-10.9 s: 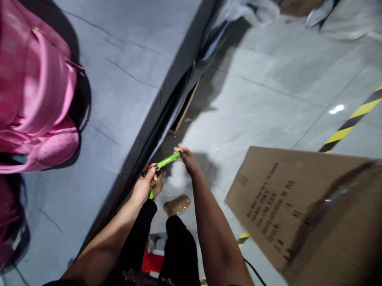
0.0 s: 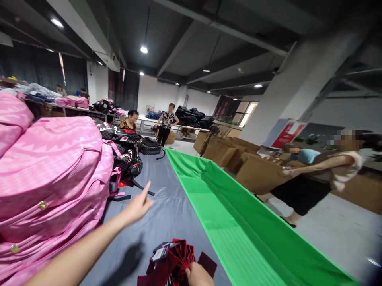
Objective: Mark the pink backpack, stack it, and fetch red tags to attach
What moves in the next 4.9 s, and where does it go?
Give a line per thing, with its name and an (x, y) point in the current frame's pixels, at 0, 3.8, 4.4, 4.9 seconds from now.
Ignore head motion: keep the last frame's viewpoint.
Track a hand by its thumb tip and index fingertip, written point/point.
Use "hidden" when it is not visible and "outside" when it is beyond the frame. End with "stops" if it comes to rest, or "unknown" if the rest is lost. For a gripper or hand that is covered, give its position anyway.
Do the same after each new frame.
bunch of red hang tags: (174, 264) (143, 244) stops

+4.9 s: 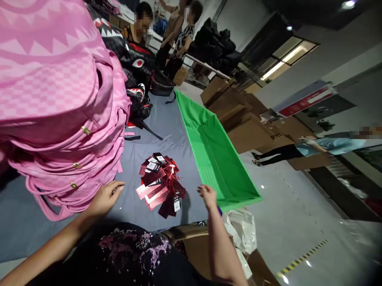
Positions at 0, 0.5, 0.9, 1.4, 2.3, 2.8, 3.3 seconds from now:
single dark red hang tag: hidden hidden hidden hidden outside outside (16, 223)
left hand: (124, 187)/(127, 185) (162, 176)/(165, 175) (158, 184)/(158, 185) (140, 196)/(140, 196) outside/(4, 227) (38, 203)/(44, 207) (38, 212)/(57, 202)
right hand: (206, 183)/(207, 184) (171, 176)/(170, 176) (165, 181)/(165, 180) (166, 180)/(172, 176) (63, 211)/(71, 199) (64, 205)/(67, 200) (70, 208)/(69, 206)

